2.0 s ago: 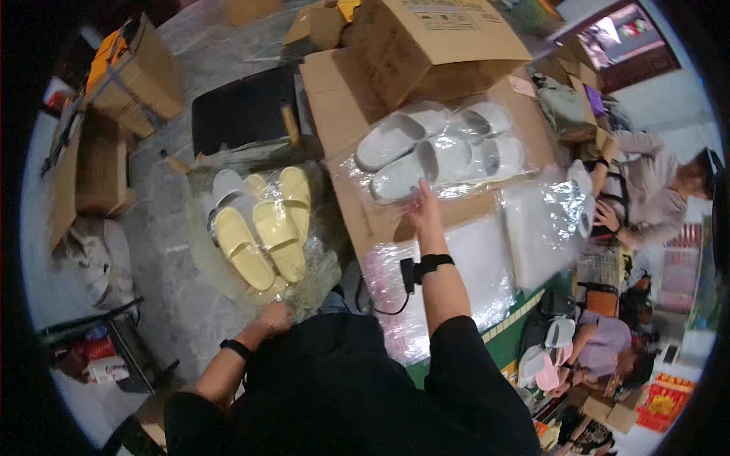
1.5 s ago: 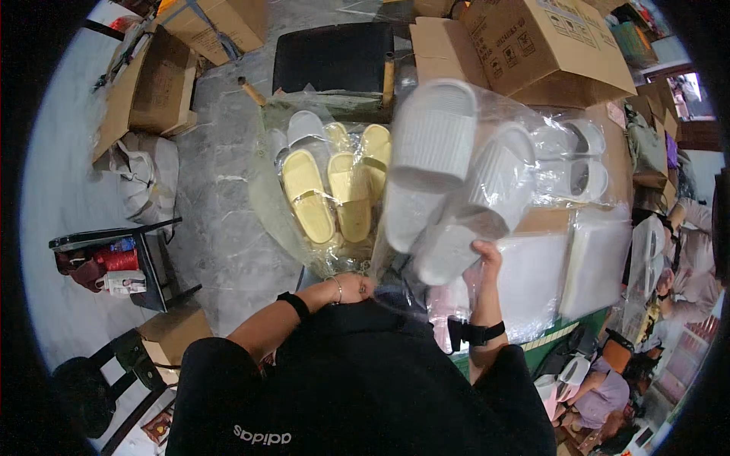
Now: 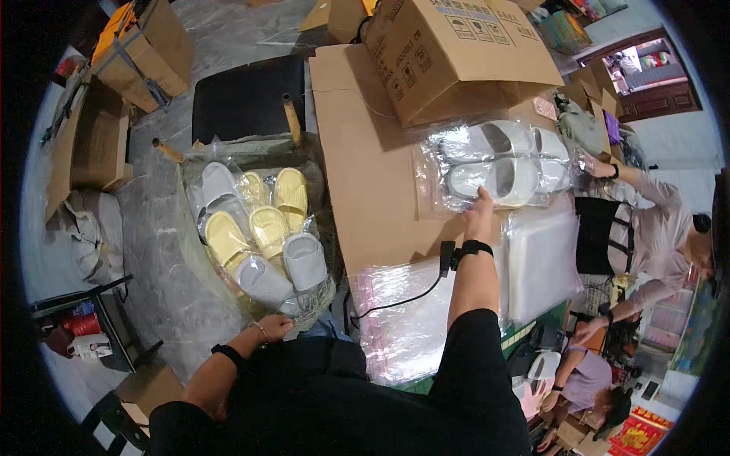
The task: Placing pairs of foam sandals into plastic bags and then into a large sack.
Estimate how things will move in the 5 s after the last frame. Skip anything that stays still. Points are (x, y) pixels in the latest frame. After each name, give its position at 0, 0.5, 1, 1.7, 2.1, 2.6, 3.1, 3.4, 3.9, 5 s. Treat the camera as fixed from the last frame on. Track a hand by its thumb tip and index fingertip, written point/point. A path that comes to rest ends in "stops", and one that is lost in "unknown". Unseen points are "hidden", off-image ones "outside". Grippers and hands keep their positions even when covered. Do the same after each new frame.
bagged pair of light gray sandals: (493, 163) (484, 200) (261, 237) (269, 215) (287, 215) (229, 232) (271, 223) (271, 223) (271, 223) hidden
large green woven sack: (257, 234) (260, 236) (253, 233) (263, 231) (279, 230) (234, 230) (240, 227) (247, 224) (243, 220) (250, 223)
left hand: (292, 326)/(288, 327) (297, 322)/(293, 325) (232, 283)/(226, 269) (284, 249)/(264, 208) (297, 246)/(284, 203) (276, 278)/(273, 241) (210, 214)/(207, 205) (184, 240)/(180, 237) (167, 215)/(163, 212) (175, 166)/(179, 166)
right hand: (480, 184)/(472, 183) (493, 248)/(494, 234) (301, 257)/(298, 246) (357, 250)/(357, 250) (374, 254)/(366, 250) (280, 285)/(279, 295) (318, 289)/(321, 296) (324, 284)/(329, 274) (299, 256)/(310, 252) (318, 143)/(326, 147)

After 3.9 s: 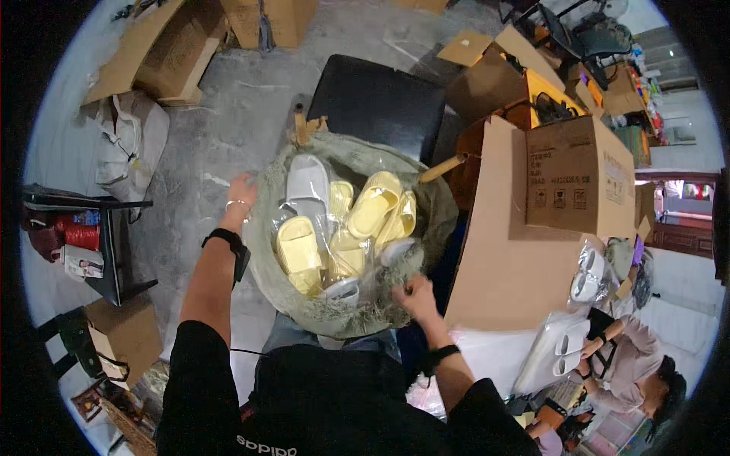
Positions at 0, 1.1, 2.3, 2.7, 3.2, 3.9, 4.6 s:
large green woven sack: (351, 234) (349, 226) (356, 252) (374, 222) (378, 207) (379, 208) (342, 240)
left hand: (255, 183)/(248, 176) (281, 133)/(284, 133) (240, 203)/(234, 194) (88, 76)/(115, 55) (222, 74)/(222, 79) (301, 162)/(301, 124) (286, 322)/(284, 319)
right hand: (399, 291)/(408, 291) (439, 189)/(439, 192) (513, 260)/(508, 246) (666, 225)/(657, 207) (571, 140)/(564, 142) (462, 212)/(467, 185) (397, 347)/(399, 343)

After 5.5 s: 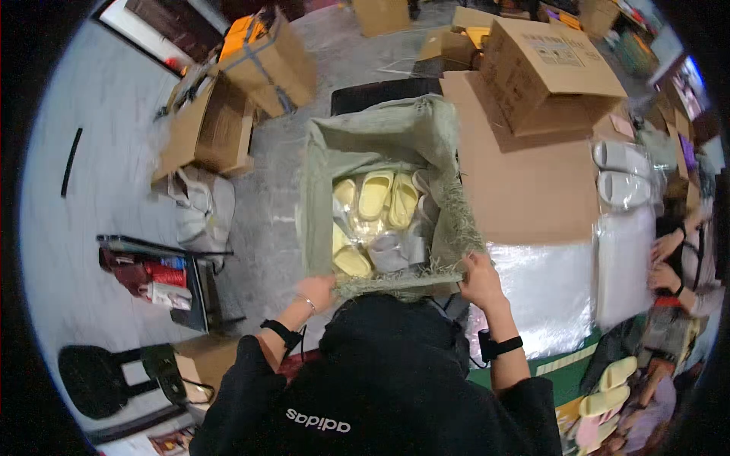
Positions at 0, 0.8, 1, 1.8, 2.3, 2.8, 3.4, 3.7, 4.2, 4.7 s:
large green woven sack: (386, 199) (459, 208) stops
pair of yellow foam sandals: hidden (521, 437) (521, 437) (521, 437) (529, 416) (521, 399) (495, 411) (501, 407) (514, 374) (520, 346)
left hand: (338, 294)/(331, 286) (370, 247)/(376, 231) (451, 261)/(473, 253) (470, 301)/(502, 295) (476, 289)/(502, 294) (499, 294)/(499, 292) (518, 303)/(513, 303) (513, 319)/(509, 318) (513, 353)/(520, 356) (531, 295)/(546, 297)
right hand: (465, 283)/(468, 264) (496, 314)/(492, 321) (487, 335)/(491, 336) (482, 430)/(487, 444) (487, 414)/(498, 427) (503, 394)/(504, 396) (472, 410)/(480, 414) (475, 403)/(487, 403) (501, 366)/(511, 367) (515, 352)/(527, 347)

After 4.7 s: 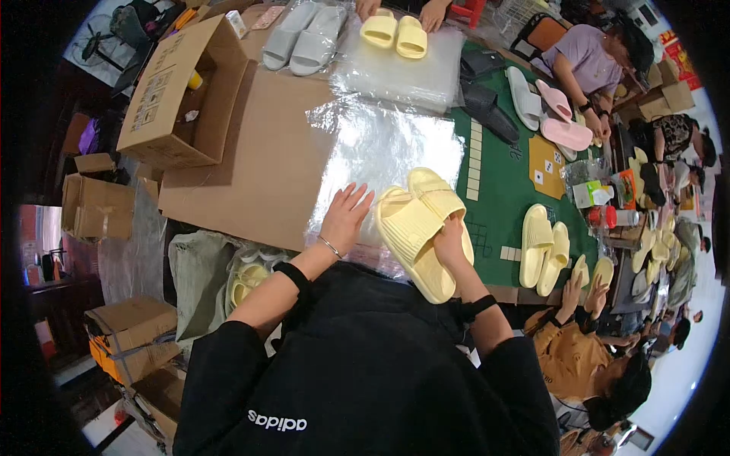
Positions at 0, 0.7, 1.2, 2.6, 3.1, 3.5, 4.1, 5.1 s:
pair of yellow foam sandals: (422, 230) (382, 188) (262, 154) stops
pair of yellow foam sandals: (544, 251) (544, 251) (544, 251) (480, 245) (473, 298) (455, 268) (388, 185) (299, 150)
clear plastic bag: (388, 188) (386, 184) (295, 157) stops
clear plastic bag: hidden hidden (402, 179) (408, 185) (442, 206) (474, 224) (383, 193) (299, 156)
left hand: (364, 211)/(372, 192) (411, 270)/(429, 248) (238, 195)/(244, 188) (402, 229)/(408, 218) (439, 237)/(448, 225) (462, 273)/(477, 258) (416, 295)/(432, 277) (334, 212)/(331, 183)
right hand: (433, 230)/(434, 213) (392, 181)/(398, 177) (322, 262)/(316, 252) (486, 249)/(499, 247) (475, 308)/(483, 298) (453, 272)/(462, 264) (394, 180)/(400, 189) (420, 257)/(445, 235)

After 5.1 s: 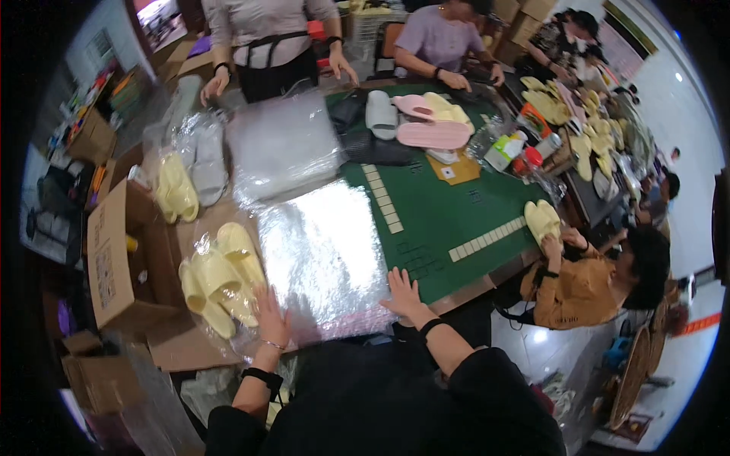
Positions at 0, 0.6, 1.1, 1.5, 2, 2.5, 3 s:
left hand: (287, 309)/(271, 287) (324, 328)/(308, 291) (323, 329)/(304, 290) (324, 329)/(301, 291) (324, 330)/(304, 291) (330, 322)/(310, 289) (400, 330)/(394, 336)
right hand: (382, 303)/(392, 272) (381, 306)/(385, 274) (387, 304)/(384, 274) (383, 302)/(379, 274) (412, 342)/(413, 343) (410, 348)/(401, 339) (445, 339)/(434, 326)

